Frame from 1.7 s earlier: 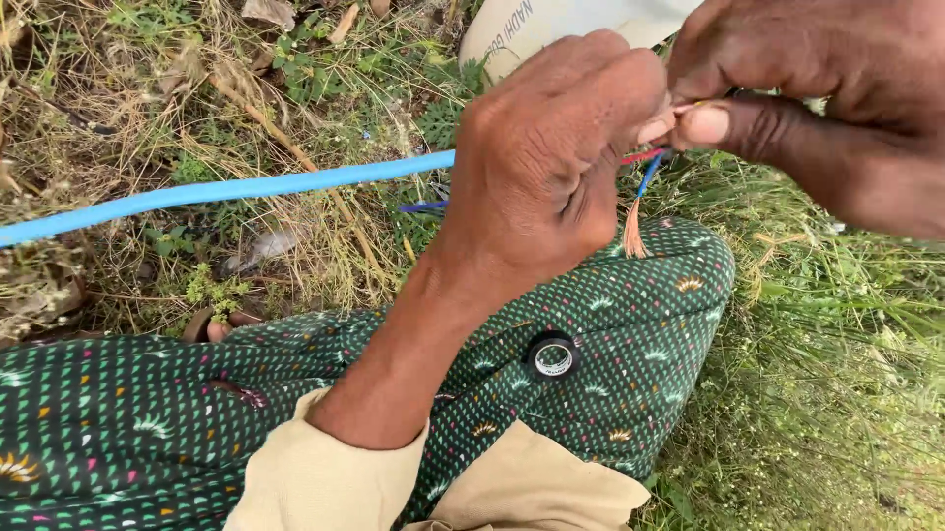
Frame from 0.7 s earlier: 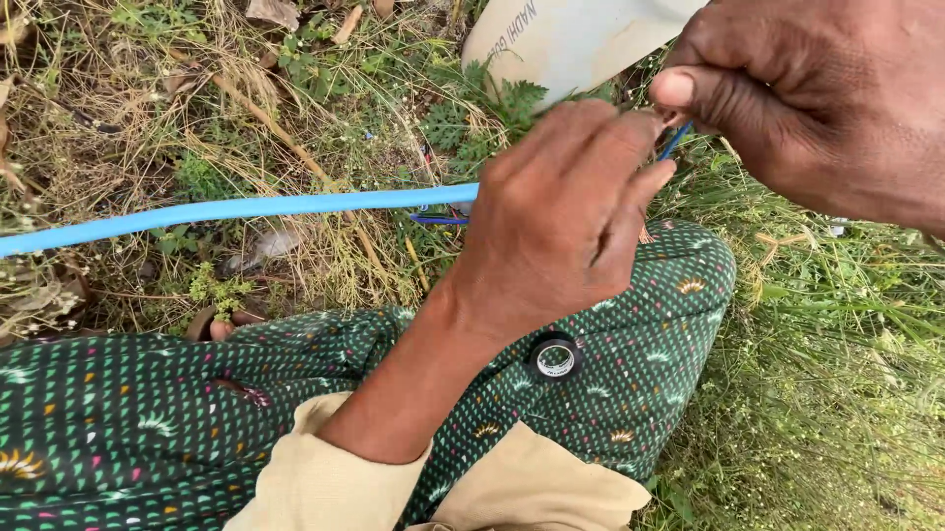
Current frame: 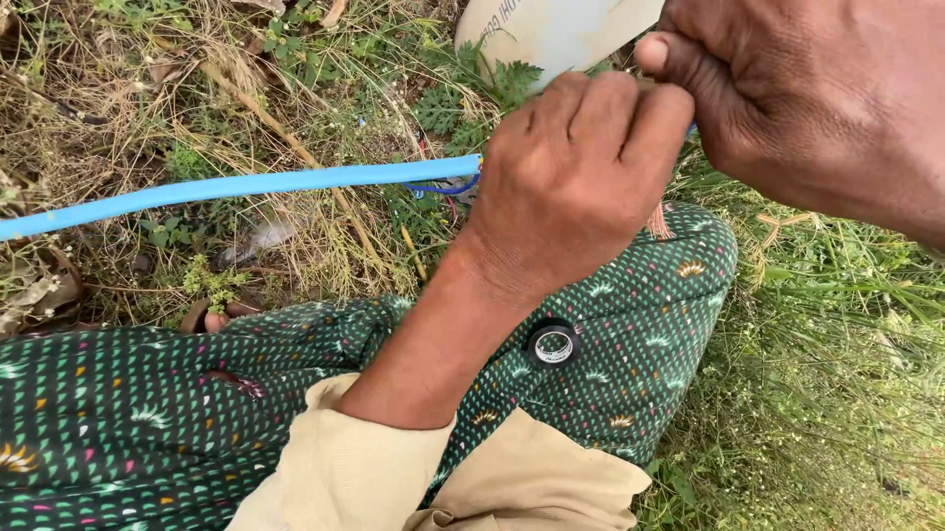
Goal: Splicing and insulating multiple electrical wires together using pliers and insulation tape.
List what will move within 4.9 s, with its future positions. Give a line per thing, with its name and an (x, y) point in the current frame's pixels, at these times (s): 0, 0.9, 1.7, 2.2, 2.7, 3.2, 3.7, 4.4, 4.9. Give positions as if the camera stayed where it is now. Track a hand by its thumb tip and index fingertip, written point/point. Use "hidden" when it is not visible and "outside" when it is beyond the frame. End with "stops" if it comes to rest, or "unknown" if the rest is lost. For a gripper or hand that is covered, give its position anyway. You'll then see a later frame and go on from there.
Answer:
light blue flat cable: (266, 183) (247, 205) (241, 210) (262, 155) (256, 195) (252, 186) (251, 200) (247, 197) (252, 176)
dark cable with blue, yellow and red wires: (690, 133) (623, 151) (727, 44) (682, 100) (668, 86) (637, 102) (712, 62) (685, 79) (641, 121)
left hand: (643, 110)/(642, 107) (621, 117)/(626, 115) (655, 120)/(649, 124) (656, 125)/(642, 104) (639, 104)/(627, 135) (614, 119)/(610, 119) (627, 139)/(639, 132) (605, 133)/(604, 133) (607, 124)/(615, 114)
right hand: (647, 52)/(689, 73) (649, 61)/(662, 74) (700, 52)/(681, 40) (672, 112)/(659, 97) (679, 123)/(649, 62) (661, 93)/(649, 76) (709, 84)/(684, 45) (664, 135)/(650, 72) (667, 116)/(660, 87)

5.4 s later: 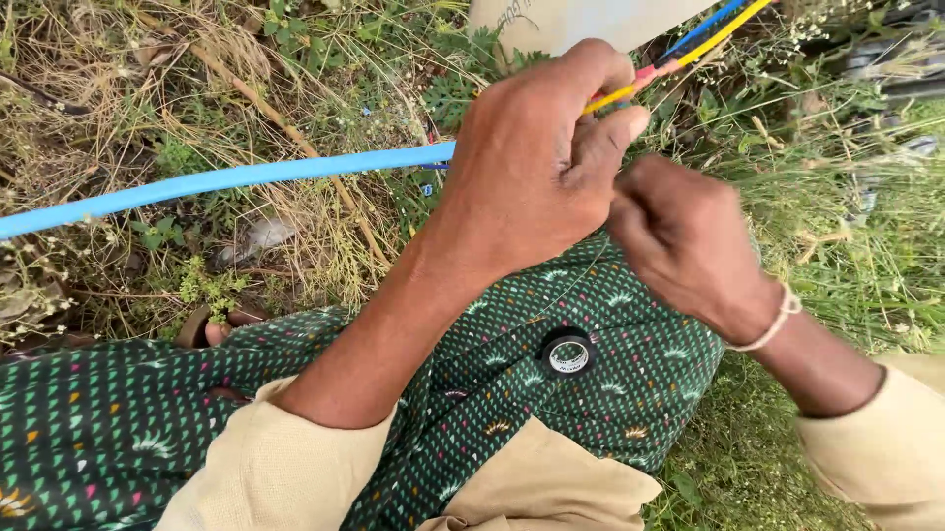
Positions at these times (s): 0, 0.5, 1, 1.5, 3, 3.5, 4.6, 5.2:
light blue flat cable: (266, 173) (252, 180) (270, 183) (273, 201) (299, 228) (298, 191) (295, 183) (263, 238)
dark cable with blue, yellow and red wires: (712, 32) (726, 28) (758, 27) (765, 34) (772, 61) (764, 50) (729, 54) (761, 47)
pink-handled pliers: hidden hidden (663, 267) (740, 217) (771, 221) (847, 170) (872, 139) (771, 183)
left hand: (635, 110)/(619, 96) (637, 97)/(642, 116) (657, 94)/(656, 147) (685, 125)/(673, 154) (687, 156)/(664, 192) (678, 145)/(672, 146) (666, 155)/(641, 128) (671, 139)/(655, 195)
right hand: (626, 223)/(631, 201) (485, 207)/(489, 155) (678, 354)/(642, 303) (717, 309)/(700, 238) (743, 309)/(722, 248) (868, 225)/(825, 205) (886, 187)/(869, 194) (777, 265)/(740, 207)

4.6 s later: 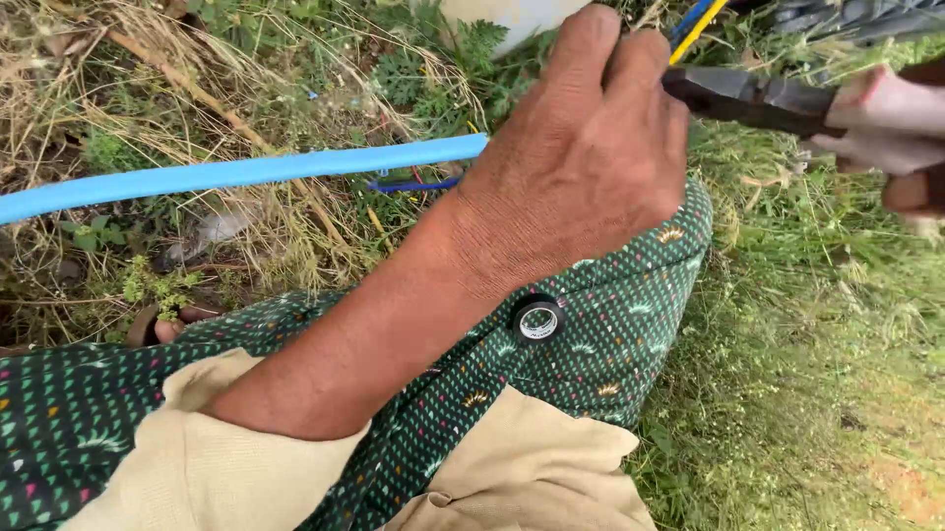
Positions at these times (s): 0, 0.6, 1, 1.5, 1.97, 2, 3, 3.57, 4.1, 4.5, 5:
light blue flat cable: (266, 168) (235, 228) (237, 173) (265, 198) (244, 227) (244, 227) (224, 240) (276, 186) (288, 198) (269, 223) (287, 188)
dark cable with blue, yellow and red wires: (697, 24) (727, 15) (723, 18) (691, 24) (699, 29) (699, 29) (709, 13) (717, 31) (736, 33) (735, 31) (727, 31)
pink-handled pliers: (820, 111) (734, 154) (758, 160) (809, 144) (730, 168) (729, 168) (651, 64) (760, 234) (737, 208) (711, 168) (726, 222)
left hand: (640, 126)/(615, 100) (644, 109)/(630, 166) (627, 134)/(613, 129) (641, 119)/(621, 120) (630, 121)/(637, 152) (631, 122)/(635, 153) (625, 123)/(634, 144) (644, 140)/(627, 162) (652, 147)/(633, 167) (642, 150)/(625, 176) (625, 172)/(642, 162)
right hand: (833, 156)/(818, 163) (742, 232)/(706, 178) (802, 215)/(779, 186) (835, 203)/(789, 179) (726, 248)/(699, 201) (723, 247)/(698, 201) (593, 80)/(605, 36) (750, 313)/(727, 257) (727, 241)/(728, 219) (698, 204)/(688, 150) (716, 292)/(699, 250)

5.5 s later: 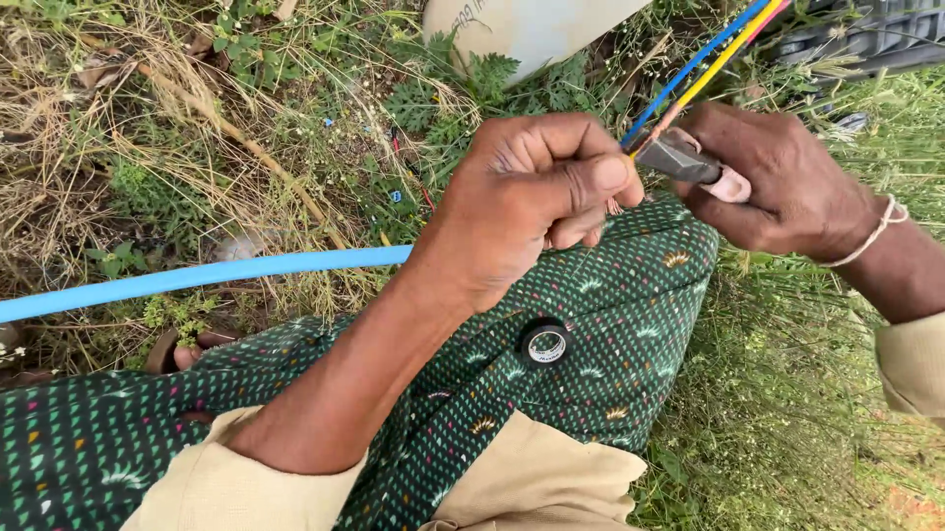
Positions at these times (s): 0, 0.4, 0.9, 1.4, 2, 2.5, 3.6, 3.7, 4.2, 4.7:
light blue flat cable: (251, 267) (268, 232) (255, 226) (263, 204) (250, 239) (292, 204) (226, 344) (226, 335) (221, 339) (222, 318)
dark cable with blue, yellow and red wires: (716, 59) (688, 52) (701, 51) (675, 32) (716, 43) (725, 35) (712, 76) (699, 81) (710, 62) (691, 62)
pink-handled pliers: (700, 170) (711, 182) (711, 184) (779, 155) (712, 180) (810, 136) (480, 188) stops
left hand: (627, 166)/(628, 195) (630, 133)/(628, 167) (639, 154)/(610, 177) (601, 135)/(584, 114) (653, 142)/(629, 187) (634, 133)/(621, 114) (606, 257)/(576, 288) (608, 256)/(593, 263) (580, 235)/(583, 268) (626, 241)/(587, 233)
right hand: (689, 191)/(677, 155) (699, 235)/(677, 192) (697, 236)/(689, 210) (820, 231)/(788, 200) (705, 251)/(676, 215) (882, 229)/(851, 196) (804, 5)/(740, 42) (782, 13)/(738, 37) (721, 62)/(699, 74) (652, 129)/(653, 109)

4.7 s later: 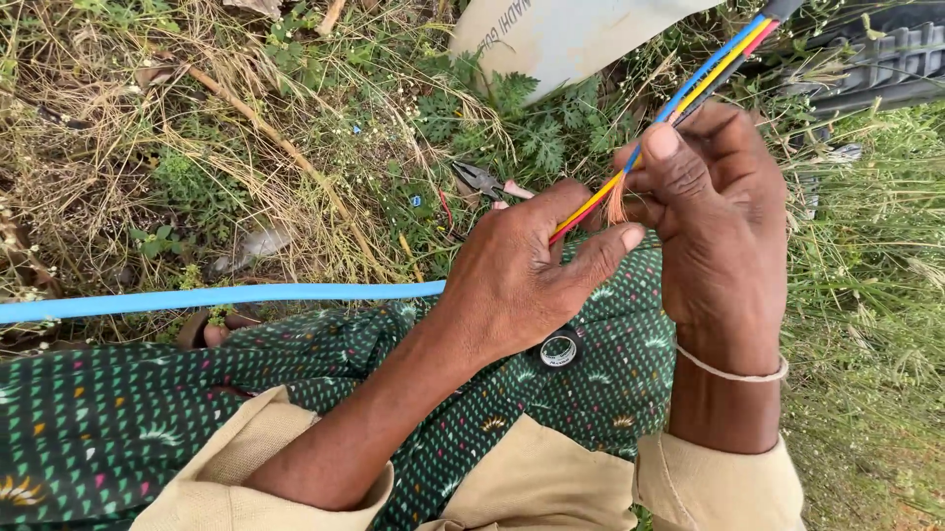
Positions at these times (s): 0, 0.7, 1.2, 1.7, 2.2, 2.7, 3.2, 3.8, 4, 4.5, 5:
light blue flat cable: (258, 294) (272, 291) (229, 262) (227, 267) (217, 292) (223, 277) (256, 250) (255, 251) (247, 253) (232, 252) (242, 244)
dark cable with blue, yellow and red wires: (704, 78) (718, 88) (680, 79) (675, 81) (676, 68) (675, 54) (667, 77) (651, 54) (661, 45) (655, 38) (662, 36)
pink-handled pliers: (495, 186) (495, 186) (495, 186) (495, 186) (495, 186) (495, 186) (495, 186) (518, 128) (523, 116) (532, 93) (675, 205)
left hand: (638, 241)/(601, 235) (608, 198)/(619, 224) (618, 146)/(615, 191) (613, 157)/(614, 193) (586, 166)/(601, 172) (577, 176)/(574, 132) (567, 189)/(585, 141) (556, 145)/(564, 144) (554, 153)/(558, 140) (545, 150)/(544, 130) (541, 168)/(549, 129)
right hand: (666, 138)/(668, 120) (621, 200)/(602, 237) (580, 252)/(571, 269) (573, 254)/(560, 253) (583, 181)/(604, 171) (683, 137)/(696, 115) (698, 71)/(702, 83) (557, 185)/(560, 174) (517, 176)/(511, 167) (532, 152)/(526, 154) (639, 294)/(650, 196)

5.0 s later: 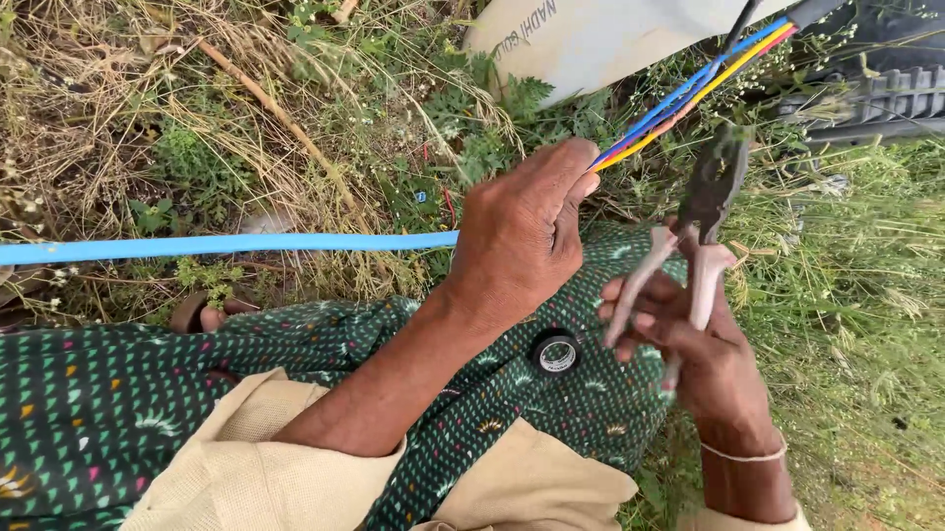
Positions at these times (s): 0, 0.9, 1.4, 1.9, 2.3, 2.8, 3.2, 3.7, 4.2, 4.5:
pink-handled pliers: (694, 236) (706, 194) (710, 194) (706, 196) (712, 191) (707, 200) (793, 218) (694, 272) (678, 253) (674, 247)
left hand: (574, 190)/(590, 154) (577, 198)/(600, 159) (573, 203)/(597, 161) stops
right hand: (654, 320)/(668, 225) (700, 267)/(720, 178) (701, 243)/(726, 193) (705, 233)/(725, 181) (712, 253)/(727, 184) (666, 233)/(707, 229) (723, 257)/(694, 251) (696, 333)/(662, 284) (652, 316)/(682, 240) (659, 309)/(680, 239)

